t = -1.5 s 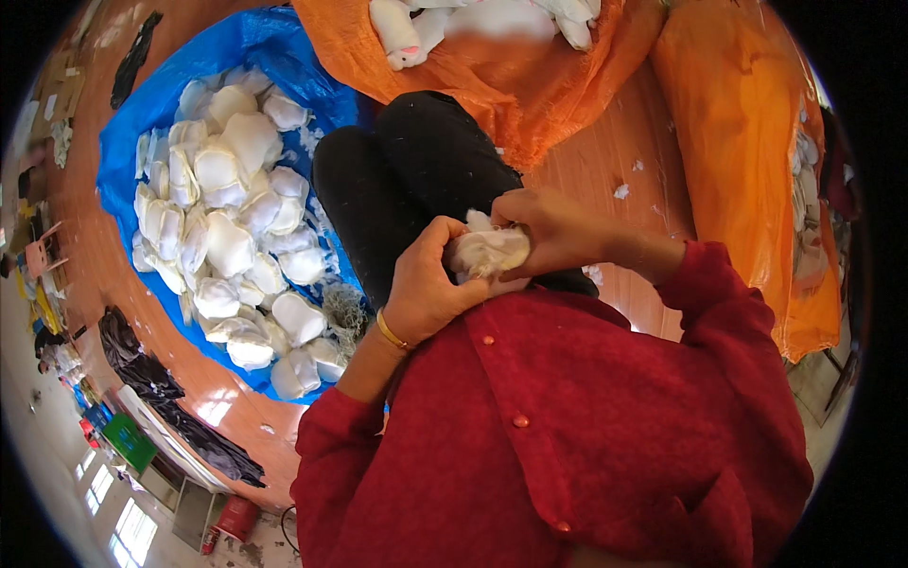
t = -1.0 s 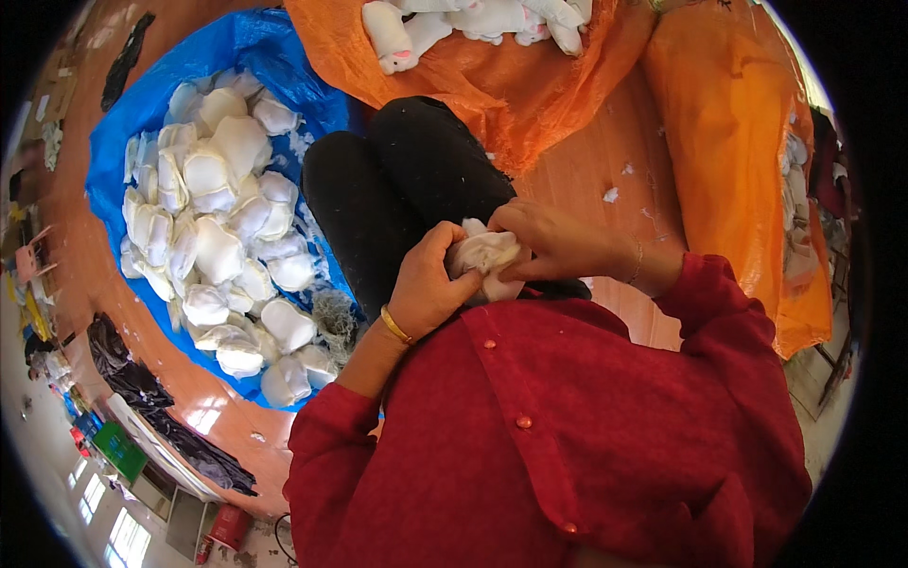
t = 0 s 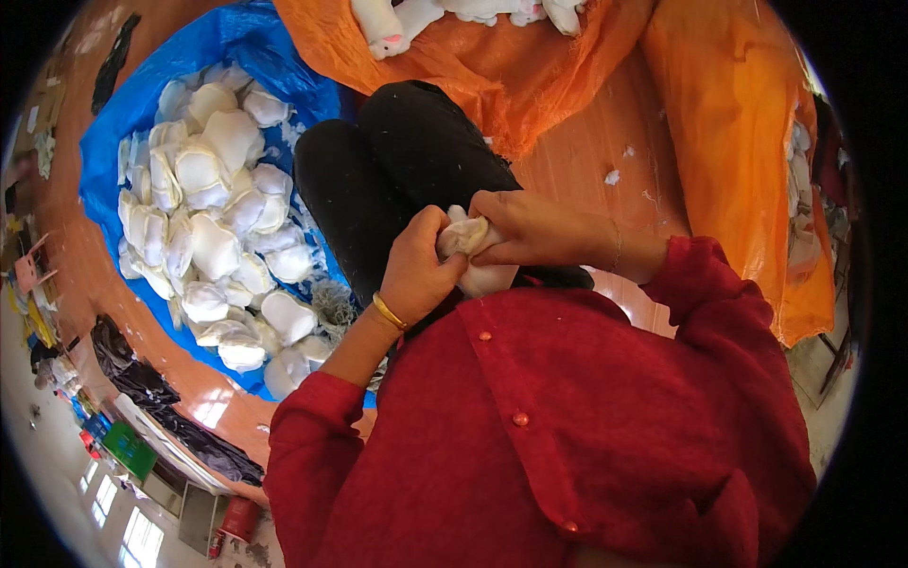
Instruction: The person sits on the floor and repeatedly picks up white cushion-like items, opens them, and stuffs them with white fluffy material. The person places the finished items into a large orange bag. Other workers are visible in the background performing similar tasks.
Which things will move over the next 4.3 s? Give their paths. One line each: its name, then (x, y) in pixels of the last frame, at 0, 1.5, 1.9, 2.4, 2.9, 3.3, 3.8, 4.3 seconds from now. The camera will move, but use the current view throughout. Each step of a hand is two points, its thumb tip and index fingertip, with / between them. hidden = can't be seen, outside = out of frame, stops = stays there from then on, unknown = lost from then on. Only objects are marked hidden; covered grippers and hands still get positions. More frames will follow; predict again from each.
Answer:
white plush toy cover: (471, 244) (454, 243) (467, 241) (478, 244) (481, 247) (481, 243) (474, 221) (471, 204)
left hand: (461, 251)/(447, 234) (482, 263)/(436, 235) (476, 261)/(439, 239) (480, 278)/(447, 233) (477, 272)/(454, 252) (471, 272)/(456, 242) (479, 249)/(458, 235) (471, 232)/(450, 197)
right hand: (479, 260)/(486, 227) (469, 256)/(464, 212) (490, 273)/(474, 214) (499, 271)/(495, 230) (505, 266)/(502, 234) (503, 259)/(498, 230) (484, 239)/(496, 223) (480, 232)/(486, 196)

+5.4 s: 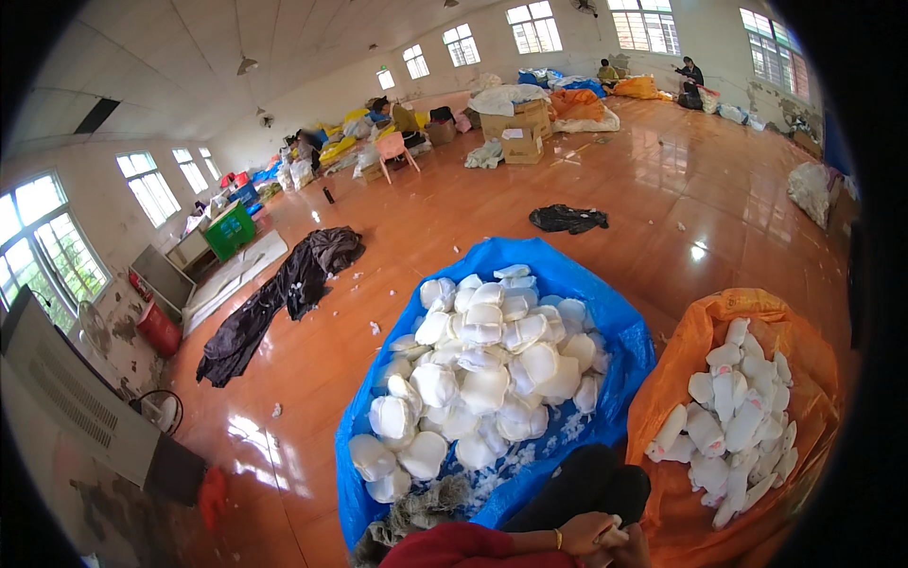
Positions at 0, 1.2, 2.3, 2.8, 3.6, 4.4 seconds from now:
white plush toy cover: (610, 538) (623, 518) (615, 519) (605, 540) (597, 537) (598, 551)
left hand: (611, 541)/(607, 536) (614, 527)/(618, 517) (614, 534)/(610, 523) (607, 543)/(607, 532) (582, 540)/(589, 529) (577, 564)/(593, 545)
right hand: (606, 543)/(616, 537) (616, 524)/(624, 517) (611, 526)/(622, 522) (601, 543)/(607, 542) (617, 515)/(622, 507) (606, 533)/(600, 539)

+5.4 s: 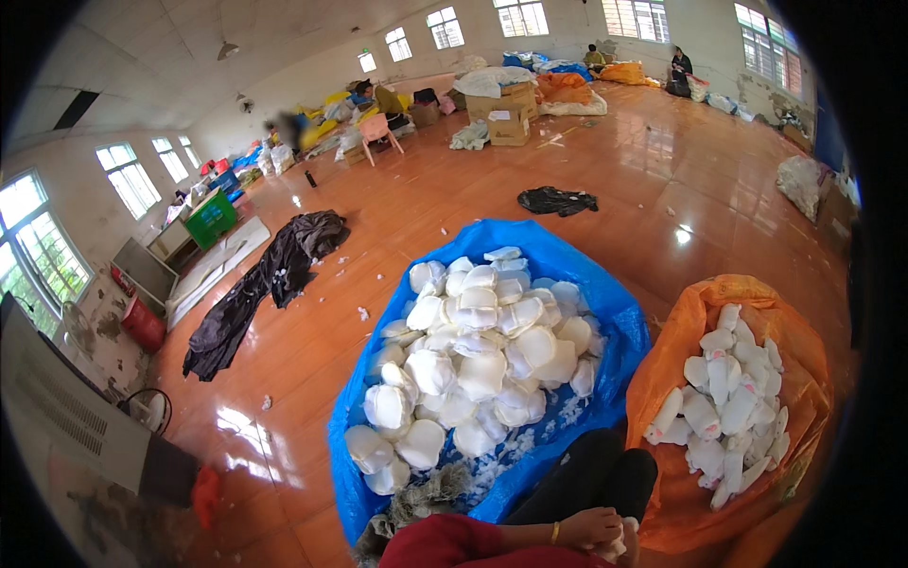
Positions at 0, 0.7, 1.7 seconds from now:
white plush toy cover: (616, 542) (639, 496) (636, 497)
left hand: (603, 546)/(615, 538) (633, 527)/(636, 523) (630, 529)/(632, 518)
right hand: (616, 515)/(610, 524) (658, 482)/(651, 488) (647, 482)/(641, 489)

